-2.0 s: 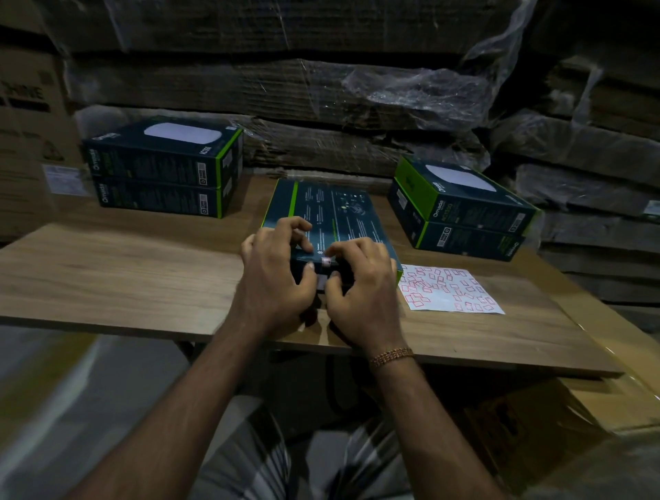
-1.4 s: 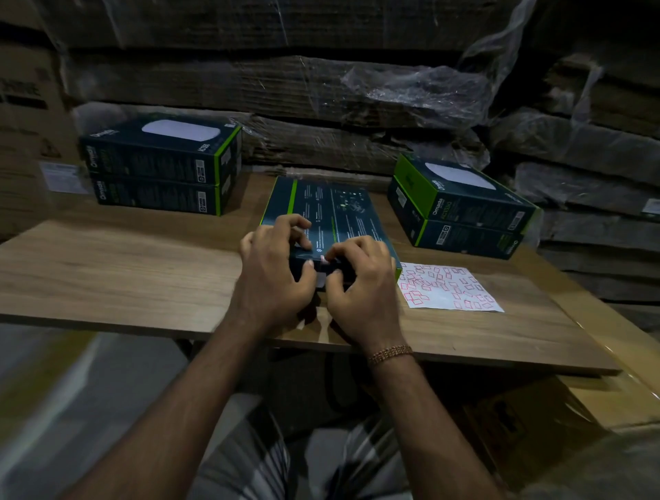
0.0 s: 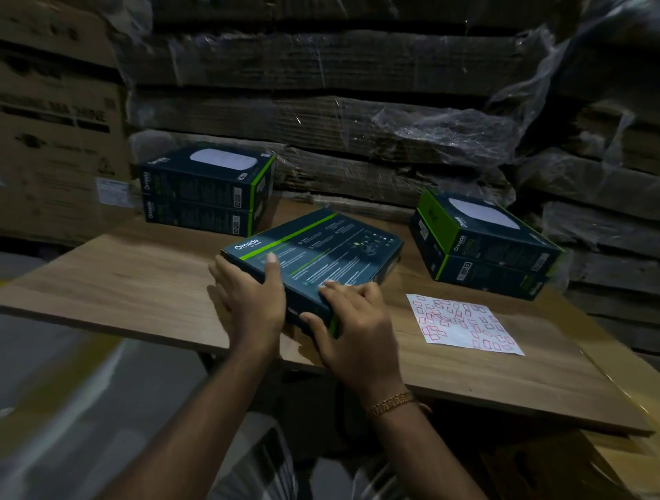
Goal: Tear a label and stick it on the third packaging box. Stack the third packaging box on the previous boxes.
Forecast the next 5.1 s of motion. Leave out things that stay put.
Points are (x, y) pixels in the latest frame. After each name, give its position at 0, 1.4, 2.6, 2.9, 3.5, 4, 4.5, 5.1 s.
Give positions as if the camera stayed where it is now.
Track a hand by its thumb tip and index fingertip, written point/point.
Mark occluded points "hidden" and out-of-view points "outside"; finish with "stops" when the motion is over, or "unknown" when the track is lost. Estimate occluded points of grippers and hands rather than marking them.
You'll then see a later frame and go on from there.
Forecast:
teal packaging box with green stripe: (312, 263) (319, 285) (338, 265) (340, 270) (356, 278) (355, 277) stops
left hand: (267, 253)/(216, 255) (274, 269)/(199, 265) (335, 267)/(273, 238) (335, 270)/(277, 239) (341, 270)/(311, 239) (324, 272)/(308, 243) (322, 268)/(306, 237) (354, 309)/(341, 283)
right hand: (309, 311)/(325, 289) (349, 340)/(398, 302) (331, 339)/(352, 291) (370, 325)/(412, 269) (370, 326)/(404, 290) (382, 311)/(397, 293) (391, 307)/(397, 292) (386, 310)/(412, 299)

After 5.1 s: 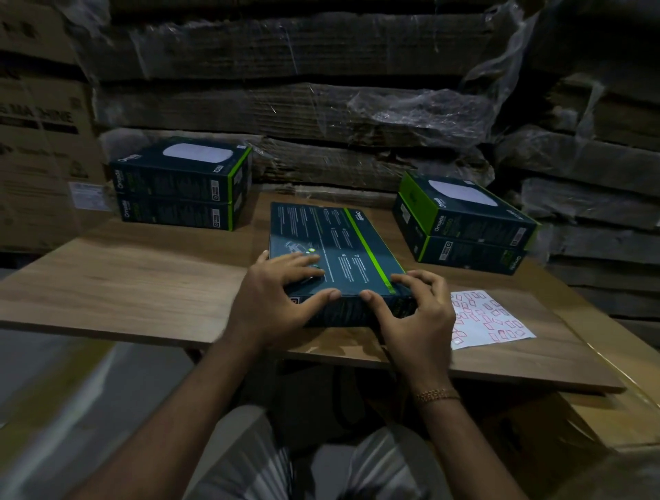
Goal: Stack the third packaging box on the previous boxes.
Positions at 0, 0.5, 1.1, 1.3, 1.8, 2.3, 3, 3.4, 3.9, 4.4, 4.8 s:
teal packaging box with green stripe: (333, 260) (333, 261) (329, 251) (321, 247) stops
white label sheet with red marks: (482, 318) (482, 318) (482, 318) (488, 313) (443, 302) (459, 295) (466, 307) (461, 307) (459, 308) stops
left hand: (335, 294)/(321, 270) (335, 291)/(328, 276) (324, 275)/(315, 259) (313, 268)/(308, 252) (363, 313)/(374, 286) (439, 319)/(435, 302) (427, 323)/(425, 283) (430, 321)/(428, 284) (431, 325)/(428, 286) (441, 327)/(435, 299) (442, 327)/(436, 303)
right hand: (368, 293)/(393, 280) (367, 294)/(395, 279) (405, 293)/(421, 284) (404, 307)/(429, 308) (478, 296)/(472, 284) (479, 311)/(471, 303) (476, 311)/(459, 294) (462, 310)/(449, 301) (460, 310)/(447, 307) (452, 306)/(449, 308) (450, 301)/(450, 304)

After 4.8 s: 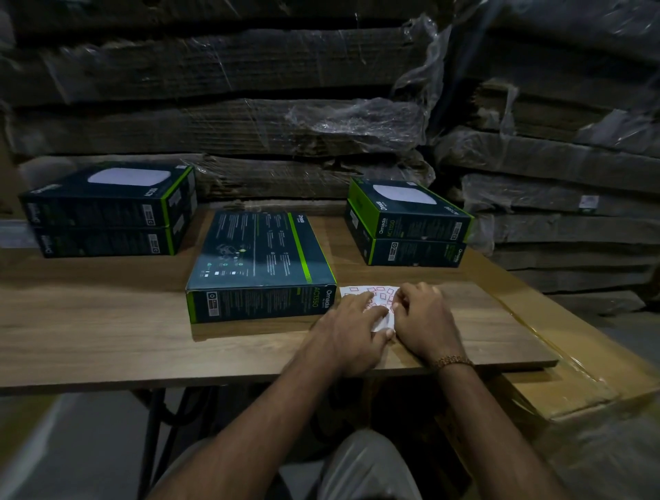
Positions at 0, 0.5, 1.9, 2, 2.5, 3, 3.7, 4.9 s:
white label sheet with red marks: (385, 306) (384, 308) (386, 308) (386, 308) (379, 310) (370, 310) stops
small white and red label: hidden hidden hidden hidden hidden (374, 299) (260, 288) (258, 289)
left hand: (390, 327)/(383, 303) (388, 325)/(380, 299) (388, 326)/(382, 296) (389, 327)/(385, 289) (352, 312)/(358, 285) (253, 291)/(255, 272) (252, 291)/(249, 279) (252, 292)/(248, 280)
right hand: (397, 300)/(398, 303) (399, 299)/(397, 299) (408, 295)/(405, 299) (409, 297)/(407, 299) (402, 298)/(405, 301) (377, 298)/(379, 299) (266, 282)/(267, 284) (263, 281)/(264, 282)

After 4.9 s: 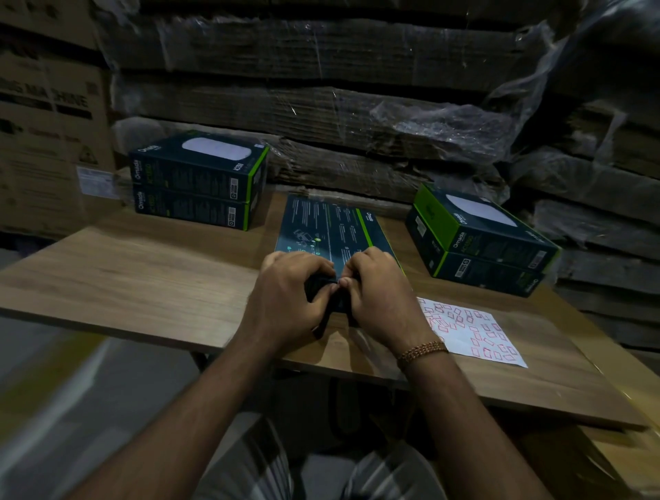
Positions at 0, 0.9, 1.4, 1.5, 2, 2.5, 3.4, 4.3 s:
right hand: (344, 275)/(346, 277) (343, 273)/(344, 272) (342, 273)/(344, 275) (342, 273)/(345, 275) (344, 270)/(346, 261) (355, 263)/(357, 259) (350, 291)/(353, 276) (347, 287)/(354, 277)

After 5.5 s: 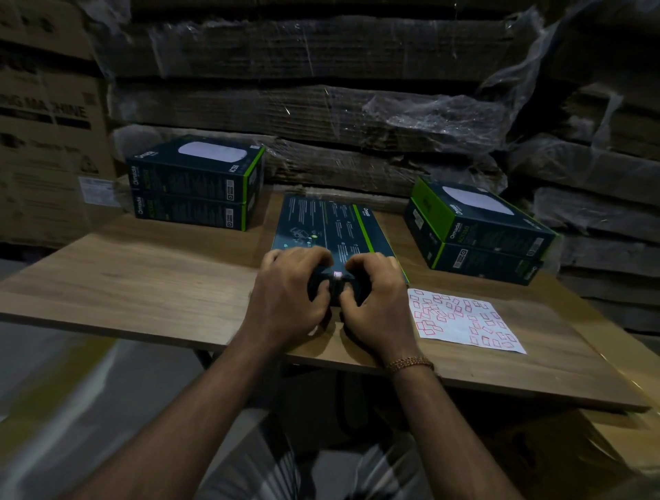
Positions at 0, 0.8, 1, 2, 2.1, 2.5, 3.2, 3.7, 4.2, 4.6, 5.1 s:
right hand: (348, 287)/(348, 269) (344, 293)/(345, 268) (344, 293)/(345, 273) (345, 296)/(343, 273) (345, 297)/(344, 273) (345, 302)/(343, 273) (344, 303)/(339, 265) (347, 300)/(347, 268) (347, 282)/(350, 264) (343, 279)/(350, 264) (352, 288)/(349, 268)

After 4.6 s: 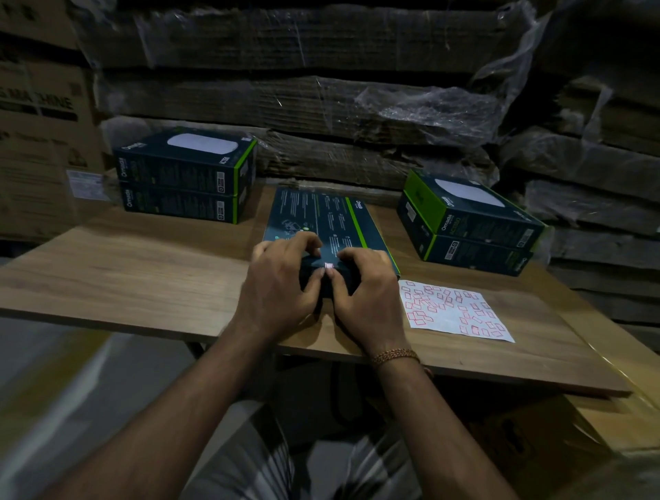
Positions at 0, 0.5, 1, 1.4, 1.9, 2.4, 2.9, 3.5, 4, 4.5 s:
left hand: (321, 269)/(316, 246) (316, 276)/(322, 253) (320, 276)/(324, 260) (320, 275)/(321, 261) (321, 267)/(313, 246) (318, 271)/(313, 240) stops
right hand: (334, 270)/(342, 256) (344, 280)/(341, 260) (336, 289)/(333, 268) (336, 287)/(335, 264) (338, 273)/(343, 257) (335, 270)/(341, 262) (336, 273)/(340, 263) (327, 261)/(338, 260) (334, 260)/(341, 253) (331, 253)/(340, 253)

